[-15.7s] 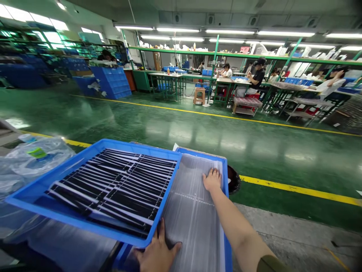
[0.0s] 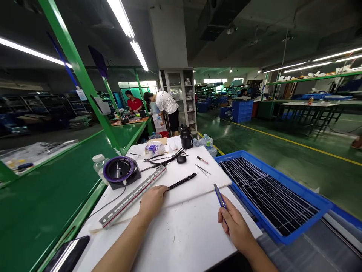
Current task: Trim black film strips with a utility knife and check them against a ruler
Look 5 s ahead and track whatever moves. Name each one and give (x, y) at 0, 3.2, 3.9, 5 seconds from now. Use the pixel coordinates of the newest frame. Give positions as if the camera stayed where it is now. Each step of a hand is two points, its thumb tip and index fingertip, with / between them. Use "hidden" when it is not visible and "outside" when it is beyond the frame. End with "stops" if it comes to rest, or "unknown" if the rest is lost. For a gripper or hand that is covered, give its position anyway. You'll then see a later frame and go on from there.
blue utility knife: (220, 198) (165, 266) outside outside
black film strip: (174, 185) outside outside outside
left hand: (170, 193)/(167, 191) outside outside outside
right hand: (221, 206)/(218, 194) outside outside outside

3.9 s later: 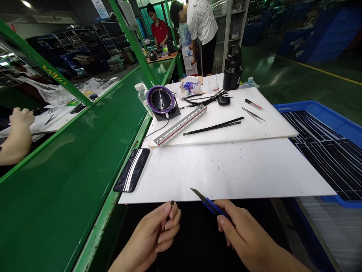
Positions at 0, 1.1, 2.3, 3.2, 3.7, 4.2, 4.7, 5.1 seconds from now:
blue utility knife: (210, 205) (206, 206) hidden hidden hidden hidden (206, 210) (205, 211)
black film strip: (171, 206) (181, 209) (188, 203) stops
left hand: (173, 202)/(174, 219) (184, 201)/(185, 212) (186, 199)/(186, 214) stops
right hand: (218, 214)/(208, 211) (216, 217)/(199, 197) (211, 218)/(190, 200) (211, 220)/(191, 202) (211, 224)/(192, 202) stops

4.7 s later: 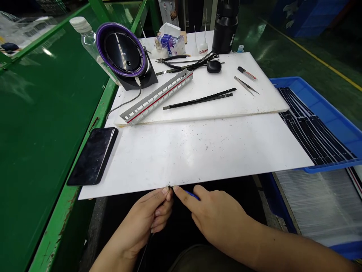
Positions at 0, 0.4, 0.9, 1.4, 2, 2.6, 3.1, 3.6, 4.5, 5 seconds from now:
blue utility knife: (191, 195) (191, 196) (190, 197) (181, 182) (186, 188) (190, 194) (191, 195) (191, 195) hidden hidden
right hand: (196, 209)/(176, 187) (195, 208)/(175, 187) (194, 212)/(175, 188) (202, 203)/(182, 182) (194, 204)/(172, 186) (193, 210)/(173, 186) stops

